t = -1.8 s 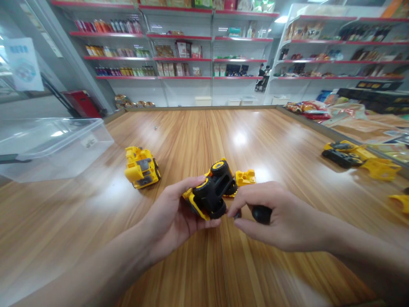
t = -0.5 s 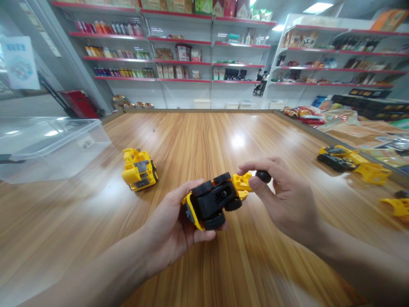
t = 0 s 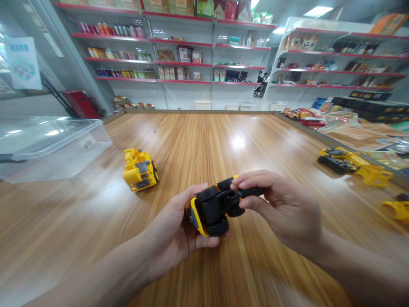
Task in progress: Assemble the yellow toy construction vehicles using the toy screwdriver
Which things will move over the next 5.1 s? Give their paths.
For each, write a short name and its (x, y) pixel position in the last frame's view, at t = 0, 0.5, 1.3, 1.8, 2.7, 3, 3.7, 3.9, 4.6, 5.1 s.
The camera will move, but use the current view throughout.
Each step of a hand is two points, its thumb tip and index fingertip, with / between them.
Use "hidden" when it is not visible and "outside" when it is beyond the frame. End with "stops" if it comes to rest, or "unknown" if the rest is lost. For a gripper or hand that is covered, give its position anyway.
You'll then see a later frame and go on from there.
yellow toy truck with black wheels: (214, 207) (211, 200) (209, 189) (211, 189) (211, 189) (211, 189) (210, 197) stops
black toy screwdriver: (249, 192) (245, 185) (246, 180) (243, 177) (241, 177) (242, 175) (240, 178) (241, 184) stops
left hand: (208, 190)/(222, 197) (205, 183)/(217, 188) (220, 193)/(210, 178) (216, 189)/(208, 179) (214, 189)/(208, 180) (210, 189)/(211, 182) (206, 187)/(216, 185) stops
right hand: (242, 202)/(243, 188) (241, 190)/(234, 175) (242, 185)/(238, 180) (244, 181)/(239, 171) (243, 181)/(240, 178) (246, 181)/(240, 169) (244, 183)/(238, 172) (239, 189)/(242, 188) (245, 188)/(236, 172) (244, 189)/(237, 181)

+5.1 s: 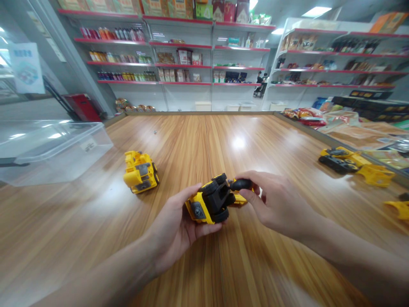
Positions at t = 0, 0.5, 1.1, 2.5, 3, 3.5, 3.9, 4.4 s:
yellow toy truck with black wheels: (210, 200) (210, 201) (210, 200) (210, 200) (212, 196) (210, 189) (230, 218) (231, 222)
black toy screwdriver: (240, 185) (239, 185) (240, 186) (240, 186) (249, 183) (249, 171) (260, 158) (261, 178)
left hand: (203, 188)/(216, 189) (203, 188)/(216, 189) (202, 188)/(214, 189) (203, 188)/(215, 188) (209, 191)/(216, 188) (211, 190)/(209, 181) (220, 230)/(238, 204) (228, 231)/(234, 202)
right hand: (243, 191)/(236, 183) (241, 191)/(234, 181) (239, 192)/(236, 181) (242, 192)/(235, 187) (244, 187)/(242, 191) (248, 171)/(245, 177) (255, 162)/(255, 160) (257, 179)/(247, 172)

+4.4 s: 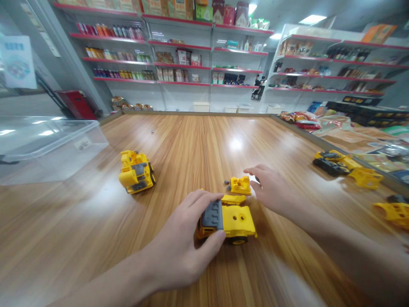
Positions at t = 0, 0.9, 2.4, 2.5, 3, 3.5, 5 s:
yellow toy truck with black wheels: (227, 223) (219, 217) (222, 222) (222, 221) (222, 222) (222, 223) (221, 225)
black toy screwdriver: (257, 179) hidden (250, 185) (250, 185) (254, 182) (254, 201) (241, 199)
yellow toy crane base: (240, 186) (232, 208) (235, 212) (235, 212) (235, 212) (234, 214) (233, 218)
small gray toy screw: hidden hidden (237, 190) (235, 189) (238, 186) (231, 211) hidden
left hand: (224, 232)/(230, 203) (213, 221)/(221, 198) (214, 226)/(231, 220) (213, 226)/(229, 221) (213, 225)/(230, 221) (213, 225)/(231, 219) (212, 228)/(226, 222)
right hand: (253, 180)/(244, 174) (243, 204)/(233, 201) (241, 184)/(233, 183) (239, 189)/(233, 190) (239, 183)/(238, 185) (237, 211)/(235, 212) (232, 213)/(228, 200)

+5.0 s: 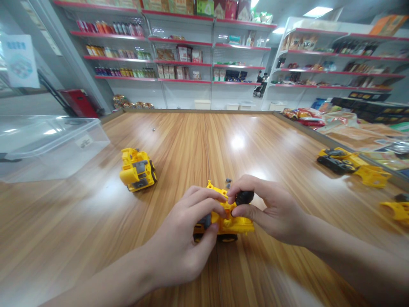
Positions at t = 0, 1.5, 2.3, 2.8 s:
black toy screwdriver: (243, 198) (240, 198) (239, 208) (238, 213)
yellow toy crane base: (235, 217) (235, 218) (234, 228) (233, 230)
left hand: (214, 227)/(228, 221) (215, 227)/(227, 202) (217, 227)/(224, 212) (216, 234)/(227, 209)
right hand: (235, 211)/(230, 198) (230, 213)/(225, 190) (246, 214)/(224, 193) (244, 221)/(223, 202)

